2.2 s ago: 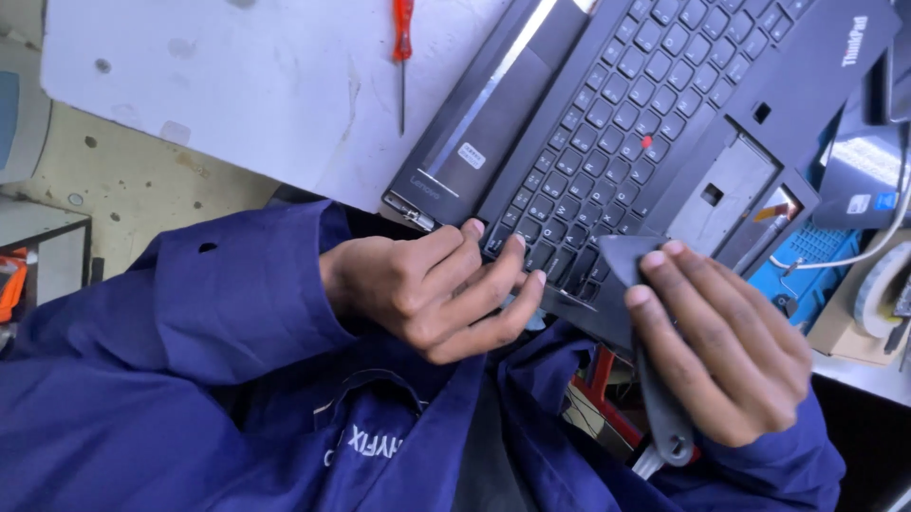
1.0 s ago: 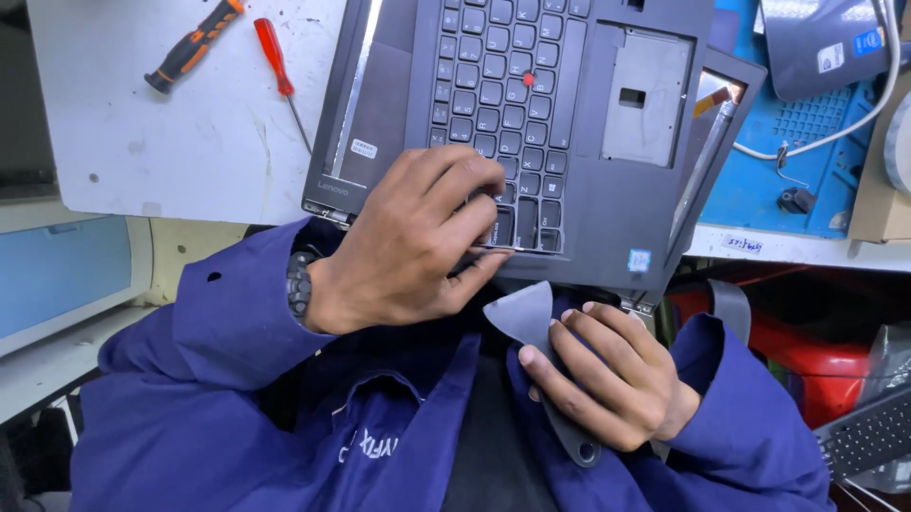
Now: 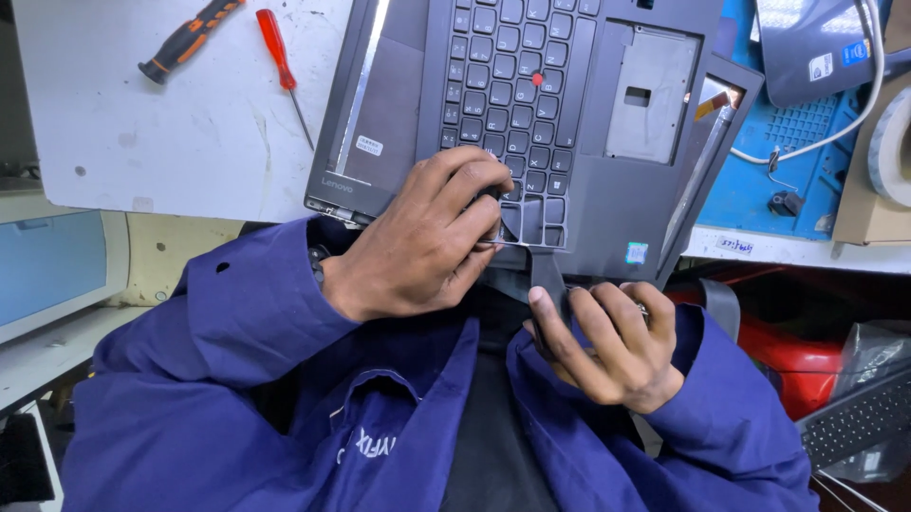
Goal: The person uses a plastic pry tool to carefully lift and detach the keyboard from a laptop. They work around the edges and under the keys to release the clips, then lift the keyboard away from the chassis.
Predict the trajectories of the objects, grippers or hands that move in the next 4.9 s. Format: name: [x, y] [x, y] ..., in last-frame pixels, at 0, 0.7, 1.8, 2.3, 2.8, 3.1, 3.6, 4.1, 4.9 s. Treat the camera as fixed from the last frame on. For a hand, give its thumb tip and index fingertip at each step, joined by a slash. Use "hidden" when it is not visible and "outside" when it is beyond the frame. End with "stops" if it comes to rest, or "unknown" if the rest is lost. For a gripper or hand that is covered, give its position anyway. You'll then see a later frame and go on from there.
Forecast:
black plastic pry tool: [544, 273] [560, 273] [567, 284] [622, 283] [695, 210] [699, 168] [630, 153] [620, 155] [607, 153]
laptop palmrest with keyboard: [567, 78] [550, 81] [551, 100] [552, 101] [556, 94] [552, 90] [544, 93] [539, 94] [534, 92]
left hand: [496, 239]/[489, 227] [510, 258]/[498, 242] [524, 259]/[507, 249] [518, 257]/[503, 248] [523, 254]/[511, 244] [526, 259]/[524, 219] [505, 265]/[521, 218] [501, 265]/[515, 222] [497, 269]/[512, 220]
right hand: [532, 319]/[533, 295] [552, 311]/[565, 279] [571, 327]/[587, 277] [641, 329]/[647, 272] [710, 280]/[715, 243] [708, 238]/[700, 216] [662, 177]/[666, 141] [664, 181]/[650, 151] [607, 184]/[632, 149]

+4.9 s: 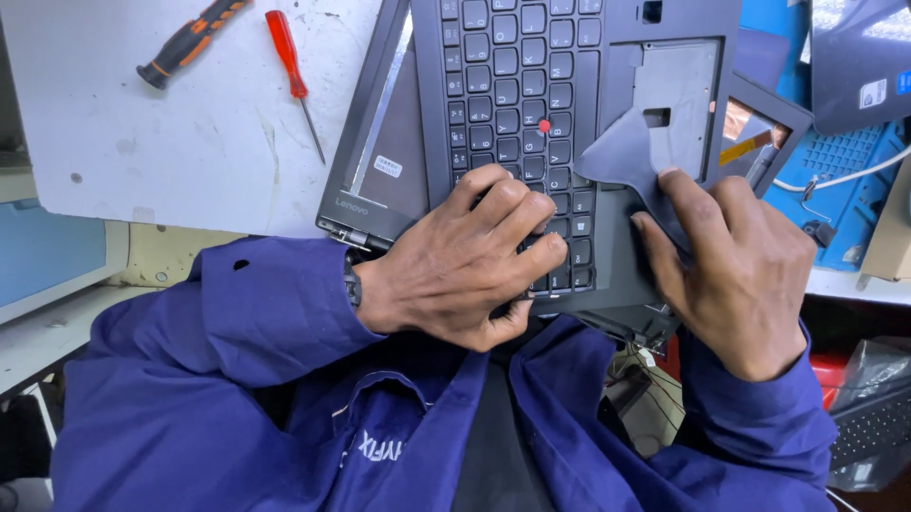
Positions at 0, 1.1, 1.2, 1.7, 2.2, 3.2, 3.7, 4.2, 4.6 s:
black plastic pry tool: [643, 178] [623, 177] [623, 177] [632, 173] [670, 172] [651, 188] [636, 192] [679, 161] [662, 161]
left hand: [521, 298]/[540, 251] [517, 296]/[538, 250] [518, 297]/[538, 249] [528, 280]/[547, 247] [522, 292]/[538, 254] stops
right hand: [640, 210]/[671, 175] [619, 218]/[644, 196] [621, 216]/[644, 194] [632, 210]/[655, 182] [676, 199]/[707, 169] [674, 209]/[681, 193] [683, 228]/[659, 210] [674, 181]/[706, 158] [669, 180]/[687, 159]

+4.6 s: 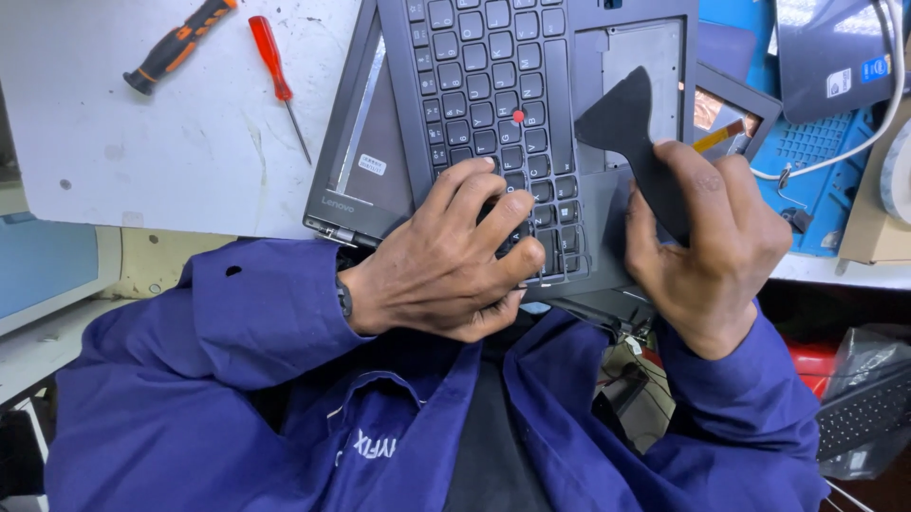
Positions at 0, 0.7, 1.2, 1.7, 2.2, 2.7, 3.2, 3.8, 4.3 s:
black plastic pry tool: [641, 151] [636, 123] [619, 111] [706, 128] [648, 72] [635, 68] [776, 136] [607, 360] [587, 299]
laptop palmrest with keyboard: [549, 104] [549, 104] [548, 104] [554, 102] [550, 99] [548, 102] [548, 107] [563, 108] [571, 121]
left hand: [512, 279]/[524, 245] [514, 284]/[524, 248] [512, 286]/[523, 246] [511, 280]/[528, 239] [513, 286]/[525, 241] [510, 284]/[523, 243] [500, 287]/[516, 248] [528, 287]/[525, 249] [539, 294]/[536, 248]
right hand: [648, 170]/[664, 148] [635, 150]/[660, 124] [644, 138]/[645, 126] [714, 144]/[751, 148] [659, 106]/[670, 66] [652, 96]/[656, 62] [741, 171]/[818, 137] [621, 377]/[610, 336] [604, 310]/[605, 282]

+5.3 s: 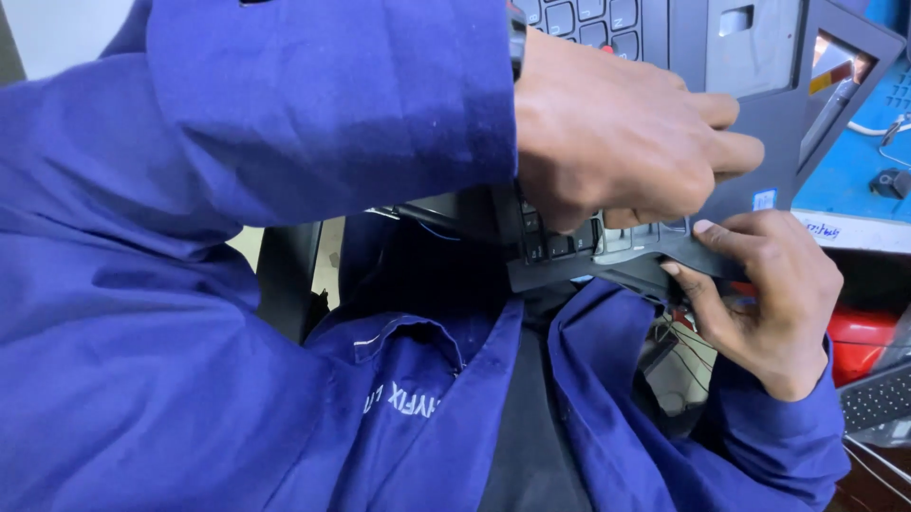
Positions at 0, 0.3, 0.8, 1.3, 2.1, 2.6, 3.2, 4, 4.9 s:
black plastic pry tool: [669, 247] [668, 255] [648, 290] [527, 313] [518, 305] [520, 299] [554, 307] [551, 323] [549, 326]
laptop palmrest with keyboard: [641, 50] [645, 47] [648, 48] [689, 49] [656, 35] [661, 42] [673, 55] [669, 68] [661, 42]
left hand: [580, 204]/[586, 195] [596, 214]/[631, 196] [574, 210]/[611, 187] [523, 134]/[544, 124] [556, 198]/[597, 208] [600, 195]/[631, 216] [619, 202]/[633, 195] unknown
right hand: [668, 258]/[707, 237] [671, 253]/[710, 237] [658, 314]/[680, 283] [563, 260]/[559, 245] [539, 263]/[550, 251] [539, 271]/[564, 252] [578, 283]/[595, 260] [575, 293]/[585, 265] [600, 292]/[582, 270]

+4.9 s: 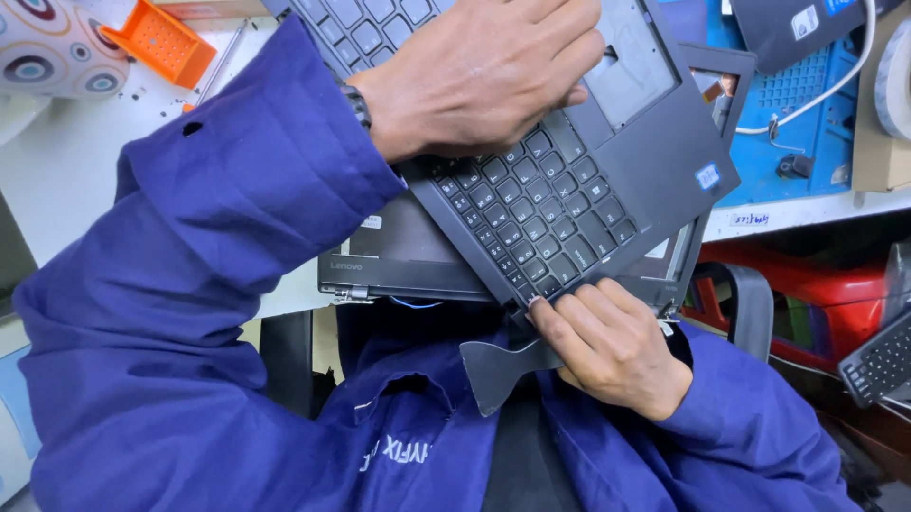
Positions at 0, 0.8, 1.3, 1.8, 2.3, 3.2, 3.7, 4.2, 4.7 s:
black plastic pry tool: [521, 363] [521, 360] [522, 359] [511, 361] [820, 182] [639, 89] [636, 91] [619, 103] [615, 116]
laptop palmrest with keyboard: [541, 107] [524, 108] [533, 108] [529, 107] [532, 102] [527, 97] stops
left hand: [582, 88]/[560, 61] [591, 89]/[561, 66] [624, 219]/[580, 182] [621, 241]/[612, 186] [622, 241]/[608, 186] [596, 191]/[589, 158] [592, 184]/[584, 155] [600, 169]/[594, 160] [607, 174]/[599, 164]
right hand: [556, 321]/[539, 304] [561, 326]/[536, 307] [546, 325]/[537, 308] [535, 305]/[536, 316] [741, 277]/[812, 140] [639, 99]/[656, 70] [640, 101]/[658, 71] [622, 118]/[633, 90] [612, 137]/[620, 98]

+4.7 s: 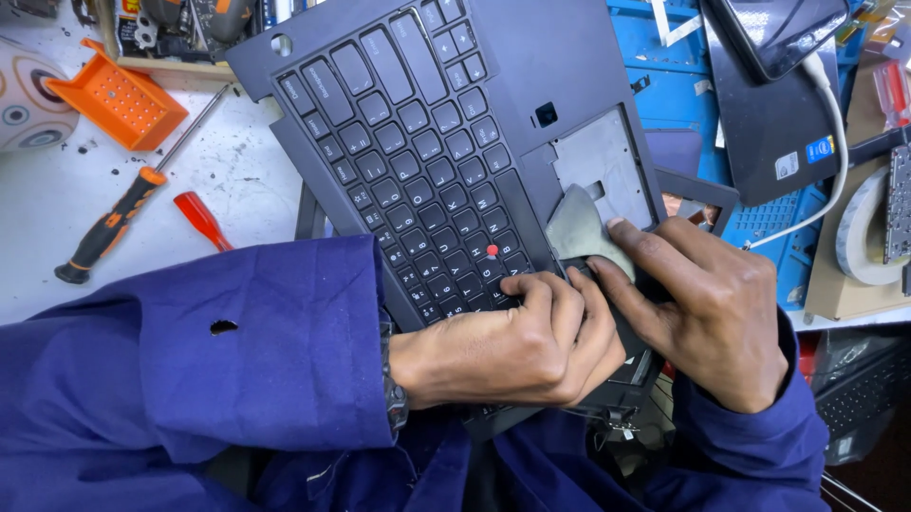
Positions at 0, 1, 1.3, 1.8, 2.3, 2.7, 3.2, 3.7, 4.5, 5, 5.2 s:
black plastic pry tool: [601, 242] [606, 330] [599, 333] [624, 328] [635, 324] [636, 324] [636, 320] [639, 322] [554, 341] [562, 357] [584, 367]
laptop palmrest with keyboard: [515, 225] [521, 224] [516, 223] [508, 211] [512, 200] [517, 200] [515, 199] [509, 196] [527, 211] stops
left hand: [588, 321]/[581, 302] [547, 288]/[545, 265] [536, 313]/[539, 262] [545, 207]/[522, 250] [580, 210]/[556, 222] [593, 217]/[567, 215] [594, 214]/[569, 212] [527, 199]/[525, 230] [585, 268]/[548, 247] [585, 250]/[534, 259] [570, 224]/[537, 246]
right hand: [596, 261]/[609, 226] [613, 345]/[605, 319] [609, 349]/[603, 319] [614, 333]/[605, 324] [621, 337]/[614, 320] [615, 335]/[614, 320] [610, 331]/[611, 316] [611, 336]/[622, 317] [588, 333]/[571, 286] [601, 362]/[584, 319] [620, 358]/[598, 334]

